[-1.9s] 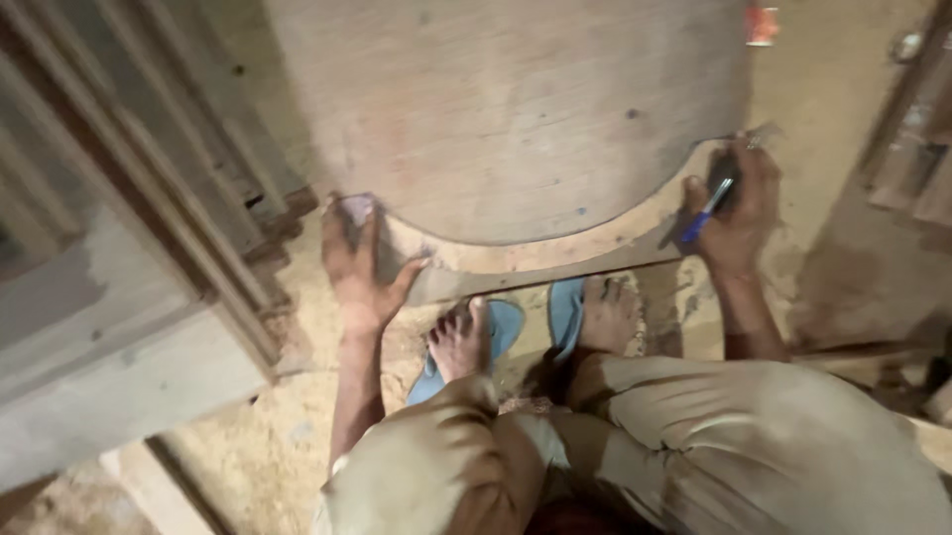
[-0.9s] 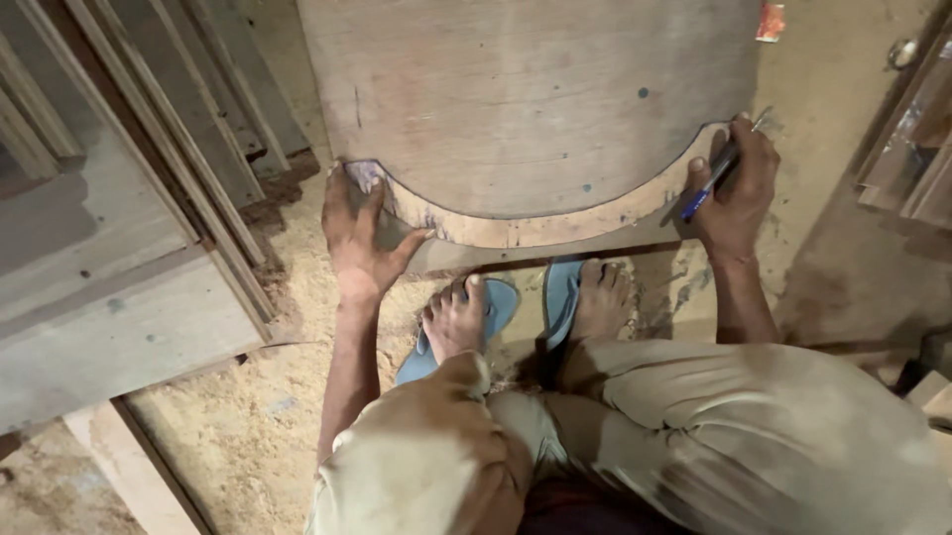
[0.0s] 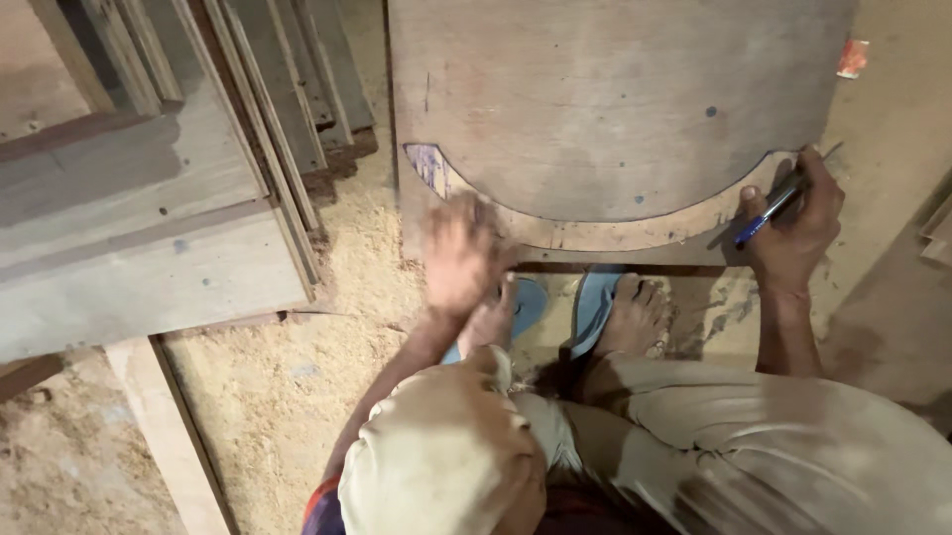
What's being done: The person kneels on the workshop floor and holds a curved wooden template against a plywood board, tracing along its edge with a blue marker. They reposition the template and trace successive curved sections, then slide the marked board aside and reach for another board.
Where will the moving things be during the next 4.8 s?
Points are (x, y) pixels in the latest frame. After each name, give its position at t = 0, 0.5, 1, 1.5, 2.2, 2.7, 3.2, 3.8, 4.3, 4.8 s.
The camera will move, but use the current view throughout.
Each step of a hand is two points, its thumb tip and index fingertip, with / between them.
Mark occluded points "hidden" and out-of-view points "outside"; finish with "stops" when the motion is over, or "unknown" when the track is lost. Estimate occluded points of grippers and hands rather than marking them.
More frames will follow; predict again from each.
curved wooden template: (598, 236) (596, 236) (590, 238) (584, 240) (589, 240) (597, 237) (570, 242) (575, 238) (595, 242) (588, 242)
blue marker pen: (773, 210) (775, 211) (773, 216) (772, 213) (770, 215) (724, 225) (464, 107) (485, 153) (547, 213) (686, 211)
left hand: (516, 236)/(489, 194) (447, 185)/(410, 140) (452, 192)/(410, 151) (451, 186)/(412, 150) (573, 294)/(555, 234) (591, 313)/(593, 239) (578, 282)/(577, 253) (569, 269)/(572, 254) (563, 296)/(568, 281) (579, 308)/(592, 242)
right hand: (748, 196)/(805, 160) (751, 197)/(806, 159) (752, 198)/(809, 160) (750, 195)/(807, 159) (750, 196)/(803, 160) (681, 174)/(672, 153) (425, 132)/(422, 128) (453, 156)/(449, 152) (528, 221)/(522, 214) (680, 228)/(666, 218)

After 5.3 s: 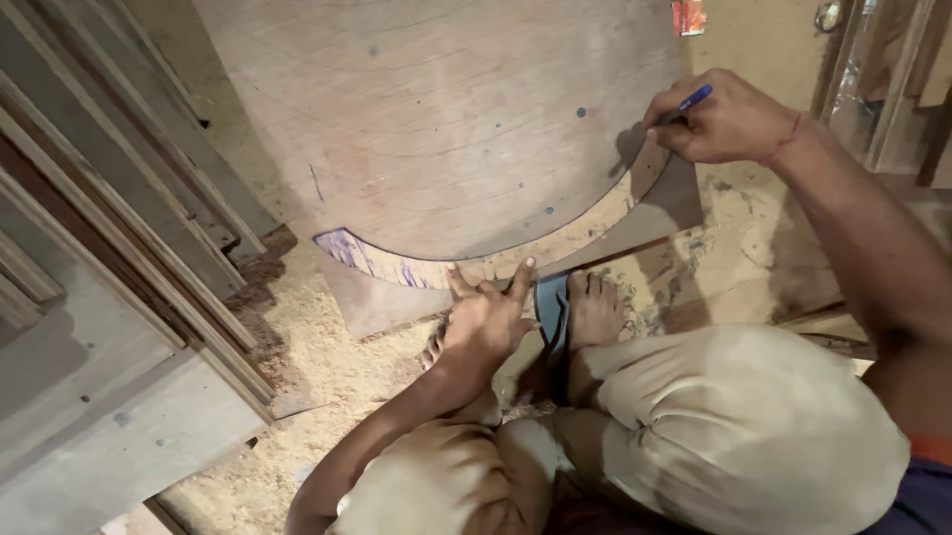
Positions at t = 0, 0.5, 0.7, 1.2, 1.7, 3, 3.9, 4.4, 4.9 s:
curved wooden template: (521, 262) (527, 259) (529, 261) (545, 264) (548, 261) (517, 256) (511, 267) (528, 297) (525, 309)
blue marker pen: (683, 106) (723, 98) (748, 87) (759, 148) (745, 165) hidden (508, 340) (583, 272) (587, 270)
left hand: (535, 324)/(522, 255) (533, 321)/(522, 256) (517, 309)/(518, 255) (492, 262)/(523, 252) (488, 238)/(537, 237) (569, 231)/(542, 211) (545, 229)/(528, 221) (483, 294)/(485, 253) (491, 290)/(495, 252)
right hand: (657, 137)/(655, 126) (666, 127)/(664, 116) (702, 113)/(701, 103) (709, 131)/(708, 121) (698, 146)/(699, 141) (390, 312)/(367, 287) (479, 320)/(464, 312) (560, 269)/(555, 230) (574, 263)/(560, 234)

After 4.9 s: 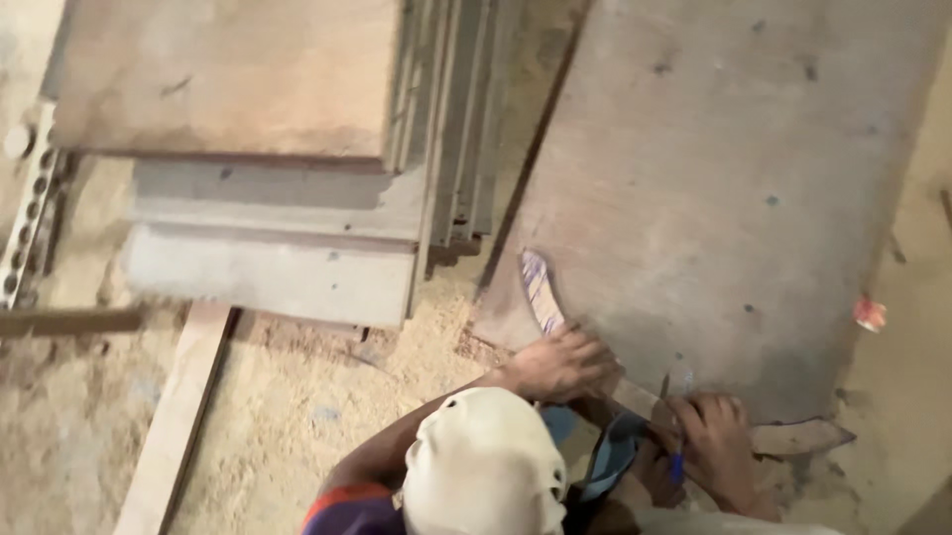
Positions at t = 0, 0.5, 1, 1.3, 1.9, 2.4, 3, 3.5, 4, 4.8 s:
curved wooden template: (637, 398) (476, 370) (345, 441) (374, 408) stops
blue marker pen: (674, 443) (732, 372) (621, 226) (402, 83) (746, 184) (702, 379) outside outside outside (843, 429)
plywood board with stamped tan face: (226, 74) (226, 74) (226, 74) (228, 52) (437, 88) (492, 156) (799, 267) (926, 217) (781, 199) (714, 194)
left hand: (594, 388)/(619, 363) (489, 412)/(482, 378) (385, 450)/(372, 436) (366, 414)/(359, 404) (225, 257)/(263, 240) (314, 330)/(315, 287) (632, 443)/(686, 260) (696, 475)/(736, 379) (585, 411)/(613, 355) (535, 354)/(526, 289)
right hand: (666, 429)/(670, 397) (698, 356)/(720, 335) (586, 223)/(581, 209) (367, 88)/(378, 103) (685, 192)/(688, 197) (671, 366)/(684, 350) outside outside (822, 476)/(848, 472) (801, 399)/(846, 394)

